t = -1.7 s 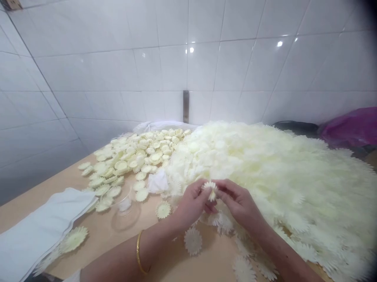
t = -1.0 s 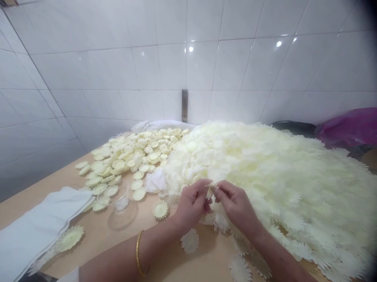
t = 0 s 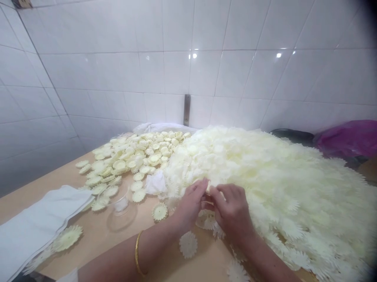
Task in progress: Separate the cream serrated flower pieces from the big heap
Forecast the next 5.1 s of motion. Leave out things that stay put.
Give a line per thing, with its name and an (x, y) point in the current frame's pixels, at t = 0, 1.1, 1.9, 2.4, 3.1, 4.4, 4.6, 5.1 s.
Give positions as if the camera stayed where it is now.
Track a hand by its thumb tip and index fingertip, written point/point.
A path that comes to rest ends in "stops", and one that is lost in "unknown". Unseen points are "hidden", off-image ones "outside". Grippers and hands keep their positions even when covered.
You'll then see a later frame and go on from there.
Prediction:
stack of cream serrated flower pieces: (210, 190) (208, 202) (207, 193) (204, 192) (206, 197) (206, 200) (207, 197) (204, 202)
left hand: (207, 181)/(213, 186) (207, 187)/(212, 202) (215, 194)/(211, 190) (211, 187)/(208, 191) (210, 184)/(214, 194) (206, 179)/(215, 200) (215, 196)/(216, 195) (210, 185)/(211, 201)
right hand: (218, 196)/(210, 191) (214, 193)/(211, 198) (229, 186)/(224, 186) (223, 188)/(218, 191) (232, 183)/(229, 183) (229, 185)/(227, 186) (231, 184)/(229, 180) (216, 194)/(211, 188)

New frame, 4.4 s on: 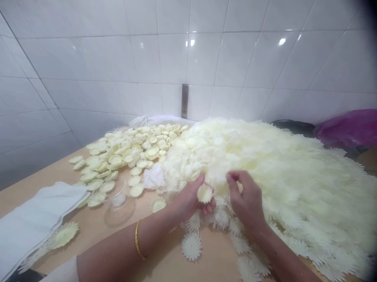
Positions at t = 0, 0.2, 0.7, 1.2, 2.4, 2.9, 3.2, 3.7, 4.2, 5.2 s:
left hand: (205, 173)/(215, 193) (215, 189)/(215, 188) (210, 178)/(210, 194) (211, 190)/(212, 185) (209, 185)/(201, 185) (209, 185)/(203, 189) (209, 184)/(202, 187) (205, 173)/(212, 182) (209, 178)/(210, 186) (211, 185)/(209, 186)
right hand: (229, 178)/(227, 178) (231, 176)/(229, 173) (215, 187)/(211, 181) (230, 177)/(227, 174) (211, 197)/(201, 195) unknown

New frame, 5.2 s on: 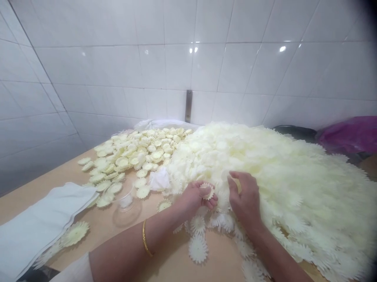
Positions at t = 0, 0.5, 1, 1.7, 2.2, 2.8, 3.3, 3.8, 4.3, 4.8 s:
left hand: (216, 188)/(214, 189) (213, 178)/(212, 191) (215, 188)/(214, 191) (212, 179)/(214, 196) (212, 177)/(217, 194) (217, 185)/(215, 192) (220, 187)/(217, 197) (218, 187)/(213, 195) (214, 179)/(213, 190) (207, 173)/(207, 182)
right hand: (232, 179)/(229, 176) (215, 189)/(212, 181) (229, 180)/(227, 178) (223, 183)/(220, 187) (220, 186)/(217, 189) (228, 181)/(225, 183) (219, 185)/(218, 192) (223, 182)/(220, 188) (227, 180)/(228, 188) (228, 179)/(228, 187)

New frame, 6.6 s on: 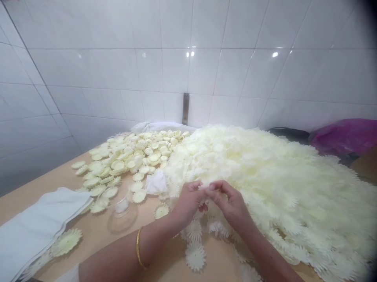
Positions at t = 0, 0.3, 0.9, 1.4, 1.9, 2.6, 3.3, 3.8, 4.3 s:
stack of cream serrated flower pieces: (204, 193) (204, 200) (203, 198) (205, 196) (206, 203) (197, 188) (197, 183) (199, 185) (202, 184)
left hand: (213, 187)/(206, 194) (214, 184)/(212, 192) (211, 181)/(209, 193) (214, 189)/(212, 197) (216, 187)/(216, 197) (202, 183)/(199, 177) (204, 180)/(202, 182) (207, 182)/(204, 185) (206, 184)/(207, 179)
right hand: (212, 190)/(211, 190) (221, 182)/(222, 190) (229, 178)/(234, 191) (228, 181)/(227, 178) (218, 185)/(224, 198) (232, 180)/(231, 181) unknown

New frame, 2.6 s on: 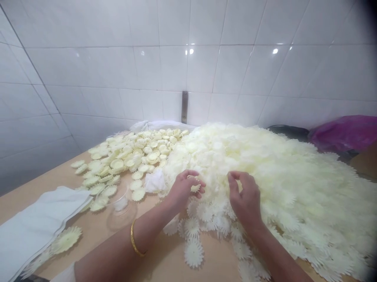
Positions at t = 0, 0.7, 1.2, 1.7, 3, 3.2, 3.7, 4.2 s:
stack of cream serrated flower pieces: (195, 186) (195, 181) (198, 183) (200, 181) (202, 190) (203, 194) (203, 191) (202, 189)
left hand: (200, 181)/(198, 175) (202, 178)/(201, 180) (205, 180)/(202, 183) (204, 182)/(205, 177) (210, 184)/(208, 191) (210, 183)/(206, 194) (211, 186)/(207, 190) (208, 181)/(206, 189)

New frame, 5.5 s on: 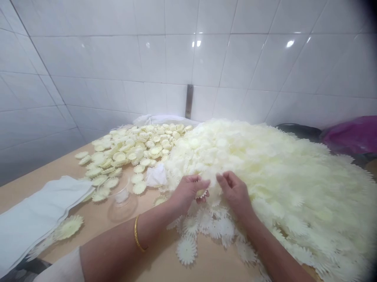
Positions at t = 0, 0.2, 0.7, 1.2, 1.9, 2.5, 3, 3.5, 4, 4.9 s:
left hand: (212, 181)/(204, 188) (214, 183)/(206, 191) (214, 187)/(212, 189) (211, 174)/(207, 189) (209, 179)/(204, 186) (209, 177)/(210, 188) (214, 184)/(214, 182) (214, 182)/(208, 191) (210, 180)/(205, 198) (208, 176)/(205, 191)
right hand: (216, 176)/(222, 184) (216, 178)/(217, 186) (222, 175)/(219, 177) (206, 185)/(206, 188) (222, 174)/(219, 179) (209, 187)/(213, 189) (217, 177)/(218, 185) (227, 172)/(222, 170) (212, 181)/(211, 190) (214, 181)/(214, 191)

